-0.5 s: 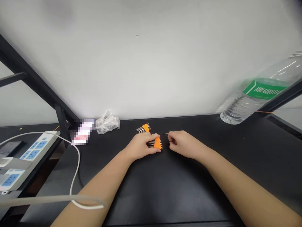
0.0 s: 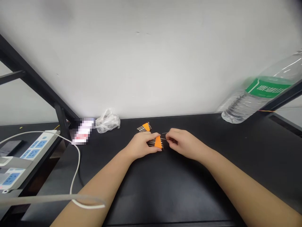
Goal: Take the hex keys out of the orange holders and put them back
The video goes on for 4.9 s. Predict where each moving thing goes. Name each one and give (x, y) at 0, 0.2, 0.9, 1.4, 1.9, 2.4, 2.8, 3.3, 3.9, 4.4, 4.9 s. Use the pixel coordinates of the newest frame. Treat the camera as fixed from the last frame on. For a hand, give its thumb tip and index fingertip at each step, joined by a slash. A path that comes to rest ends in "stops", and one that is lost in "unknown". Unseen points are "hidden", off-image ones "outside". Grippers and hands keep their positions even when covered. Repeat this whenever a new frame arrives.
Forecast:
orange hex key holder: (158, 143) (157, 142) (160, 142) (159, 142) (159, 142) (159, 141) (159, 141) (159, 142) (160, 144) (160, 141) (165, 136)
left hand: (161, 151)/(161, 136) (160, 151)/(161, 137) (163, 152)/(166, 137) (163, 151)/(164, 136) (161, 150)/(162, 136) (161, 150)/(162, 136) (161, 150)/(162, 135) (161, 151)/(163, 136) (162, 152)/(164, 138) (162, 149)/(164, 134) (155, 138)/(156, 126)
right hand: (172, 141)/(172, 144) (170, 140)/(167, 143) (167, 139)/(165, 139) (170, 131)/(169, 131) (175, 140)/(175, 142) (172, 141)/(171, 143) (172, 141)/(171, 144) (173, 142)/(172, 145) (168, 141)/(161, 142) (164, 134)/(163, 137) (165, 137)/(164, 138)

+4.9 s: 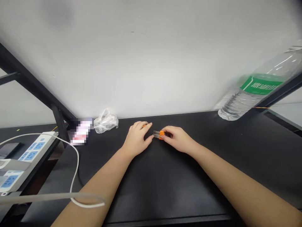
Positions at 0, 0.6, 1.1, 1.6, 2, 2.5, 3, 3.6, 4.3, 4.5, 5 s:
orange hex key holder: (162, 134) (181, 120) stops
orange hex key holder: (144, 125) (148, 129) (155, 135) (156, 133) (157, 131) (155, 133) (154, 134) (148, 134) (147, 134) (148, 134) (150, 135)
bunch of silver hex keys: (142, 130) (145, 132) (150, 137) (152, 135) (160, 130) (160, 129) (160, 130) (163, 131) (168, 136) (170, 138) (176, 137)
left hand: (152, 137)/(153, 125) (150, 134)/(147, 129) (157, 141)/(156, 131) (157, 139)/(155, 130) (158, 138)/(153, 131) (157, 138)/(150, 135) (157, 138)/(149, 137) (151, 138)/(144, 136) (150, 137)/(143, 135) (151, 137)/(144, 135) (152, 140)/(146, 136)
right hand: (163, 136)/(162, 137) (162, 136)/(158, 125) (160, 140)/(153, 128) (160, 134)/(157, 129) (161, 130)/(158, 125) (163, 126)/(161, 124) (162, 127)/(160, 125) (164, 126)/(164, 124) (169, 132)/(165, 128) (170, 133)/(166, 128) (174, 132)/(173, 129)

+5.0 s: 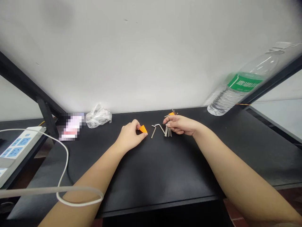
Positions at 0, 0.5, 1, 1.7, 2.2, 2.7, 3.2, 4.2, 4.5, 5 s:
bunch of silver hex keys: (168, 131) (177, 125) (176, 129) (183, 126) (177, 134) (175, 131) (174, 131) hidden hidden hidden
right hand: (166, 126)/(165, 124) (173, 121)/(175, 121) (171, 125)/(170, 125) (177, 121)/(179, 122) (174, 128)/(172, 126) (175, 124)/(176, 125) (175, 131)/(170, 125) (165, 125)/(160, 121) (160, 123)/(159, 122) (159, 131)/(157, 130)

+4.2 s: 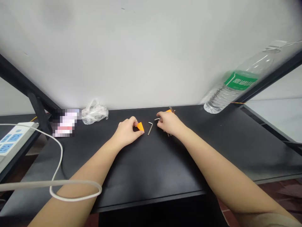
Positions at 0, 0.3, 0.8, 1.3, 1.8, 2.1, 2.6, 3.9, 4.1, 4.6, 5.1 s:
orange hex key holder: (141, 127) (140, 127) (140, 126) (140, 126) (141, 126) (141, 127) (142, 127) (145, 125) (145, 125) (149, 128) (143, 124)
bunch of silver hex keys: hidden hidden hidden (169, 130) (169, 130) (169, 130) (164, 129) (153, 126) stops
large silver hex key: (158, 120) (156, 120) (158, 120) (161, 121) (156, 119) hidden hidden (154, 118) (154, 118) (152, 121) (145, 117)
silver hex key: (151, 128) (151, 128) (149, 127) (167, 123) hidden hidden hidden hidden hidden hidden (153, 129)
left hand: (143, 132)/(137, 127) (143, 132)/(137, 127) (143, 131)/(137, 127) (142, 131)/(137, 127) (143, 131)/(137, 127) (143, 132)/(137, 127) (144, 133)/(140, 127) (146, 132)/(146, 121) (147, 132)/(146, 121) (149, 135)/(152, 124) (144, 131)/(145, 119)
right hand: (161, 122)/(157, 118) (156, 120)/(156, 119) (155, 128)/(154, 127) (169, 124)/(169, 125) (160, 121)/(157, 116) (173, 120)/(170, 118) (166, 131)/(164, 127) (161, 114)/(161, 111) (161, 114)/(161, 112) (153, 119)/(154, 117) (162, 129)/(160, 130)

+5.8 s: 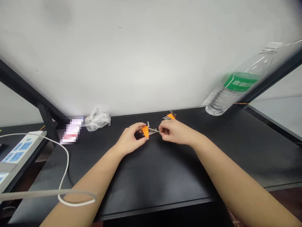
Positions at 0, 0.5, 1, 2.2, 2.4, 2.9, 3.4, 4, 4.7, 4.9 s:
orange hex key holder: (146, 132) (146, 133) (150, 137) (148, 133) (147, 131) (143, 128) (145, 130) (144, 131) (142, 128) (141, 127)
medium silver hex key: hidden hidden hidden hidden hidden (153, 135) (153, 130) (153, 129) (146, 126) hidden
left hand: (147, 139)/(147, 127) (148, 142)/(149, 128) (152, 145)/(151, 131) (150, 141)/(148, 128) (149, 138)/(147, 127) (146, 135)/(144, 125) (147, 138)/(146, 126) (147, 139)/(147, 127) (145, 134)/(143, 123) (144, 133)/(145, 122)
right hand: (165, 135)/(164, 136) (164, 134)/(163, 135) (157, 134)/(155, 133) (154, 131)/(147, 131) (157, 132)/(152, 131) (161, 136)/(161, 139) (162, 136)/(161, 137) (160, 130)/(160, 132) (157, 134)/(155, 134) (159, 135)/(158, 137)

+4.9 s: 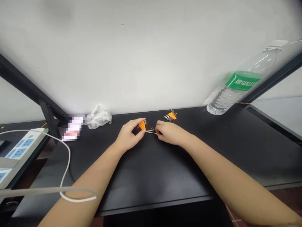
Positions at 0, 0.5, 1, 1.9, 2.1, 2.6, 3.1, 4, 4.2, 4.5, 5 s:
right hand: (160, 134)/(159, 136) (161, 132)/(160, 133) (161, 132)/(160, 133) (154, 133)/(152, 135) (156, 132)/(153, 132) (160, 135)/(160, 137) (161, 137)/(160, 138) (158, 127)/(160, 128) (154, 124)/(157, 129) (150, 129)/(151, 133) (152, 131)/(152, 134)

